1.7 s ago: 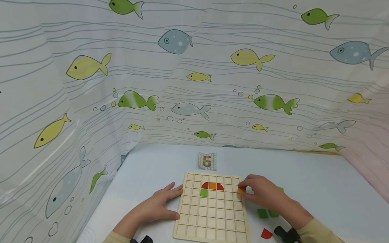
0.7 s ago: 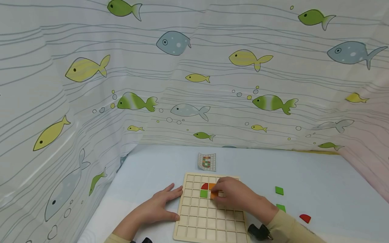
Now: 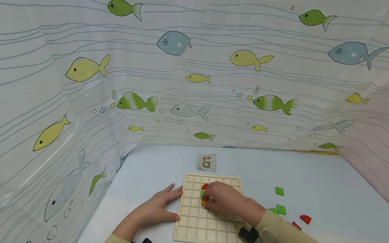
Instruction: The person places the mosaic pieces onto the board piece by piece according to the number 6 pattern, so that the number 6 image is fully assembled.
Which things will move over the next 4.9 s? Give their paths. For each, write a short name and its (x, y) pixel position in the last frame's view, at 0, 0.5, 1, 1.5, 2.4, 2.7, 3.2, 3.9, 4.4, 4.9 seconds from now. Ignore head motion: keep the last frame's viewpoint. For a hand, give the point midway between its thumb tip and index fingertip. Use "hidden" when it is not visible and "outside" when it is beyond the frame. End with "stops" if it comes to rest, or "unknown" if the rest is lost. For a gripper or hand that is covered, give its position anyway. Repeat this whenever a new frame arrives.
green square tile: (263, 214) (263, 214) (263, 214) (263, 214) (263, 214) (263, 214) (263, 214) (263, 214) (257, 211) (240, 206)
right hand: (200, 206) (198, 206) (197, 208) (202, 204) (240, 207) (247, 209) (258, 214) (260, 219) (255, 215) (239, 210)

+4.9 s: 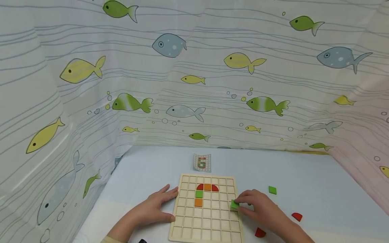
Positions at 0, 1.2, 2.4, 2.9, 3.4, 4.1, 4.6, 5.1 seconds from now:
green square tile: (235, 205) (211, 204) (207, 203) stops
right hand: (233, 209) (209, 207) (204, 209) (213, 205) (239, 206) (270, 211) (285, 216) (292, 217)

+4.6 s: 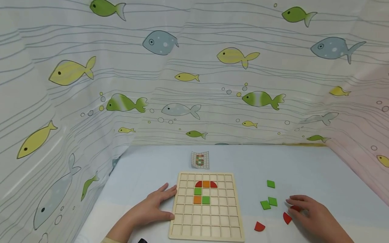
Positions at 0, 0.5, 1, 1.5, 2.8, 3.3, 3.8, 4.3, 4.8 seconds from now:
red quarter-circle tile: hidden (295, 206) (297, 207) (297, 204) (248, 196) (233, 196) (220, 198) (215, 200) (214, 201)
right hand: (284, 210) (290, 211) (292, 211) (291, 209) (243, 199) (227, 199) (214, 202) (209, 205) (207, 205)

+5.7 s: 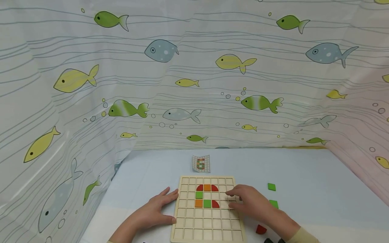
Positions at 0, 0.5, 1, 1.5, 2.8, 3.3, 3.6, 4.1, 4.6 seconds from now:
green square tile: (266, 207) (266, 207) (266, 207) (267, 207) (267, 207) (260, 204) (251, 204) (235, 206) (223, 209)
right hand: (224, 202) (240, 204) (253, 205) (262, 209) (263, 211) (257, 209) (247, 208) (231, 211) (219, 213)

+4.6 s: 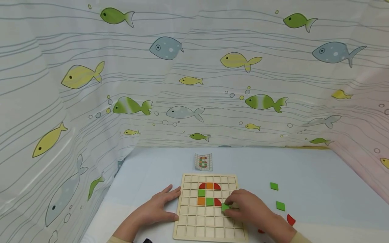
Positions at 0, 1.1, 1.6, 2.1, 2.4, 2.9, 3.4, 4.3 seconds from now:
green square tile: (226, 208) (218, 211) stops
right hand: (221, 212) (215, 217) (218, 216) (225, 216) (231, 216) (248, 214) (258, 218) (257, 231)

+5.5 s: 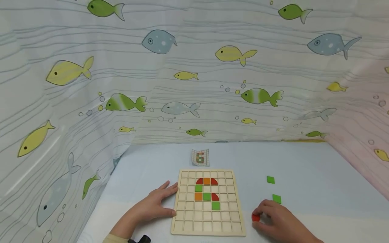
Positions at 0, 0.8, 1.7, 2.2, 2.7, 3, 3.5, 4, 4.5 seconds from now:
red quarter-circle tile: (256, 217) (238, 216) (219, 216) stops
right hand: (251, 223) (233, 222) (212, 222) (210, 221) (210, 220) (211, 219) (212, 218) (223, 212) (241, 205)

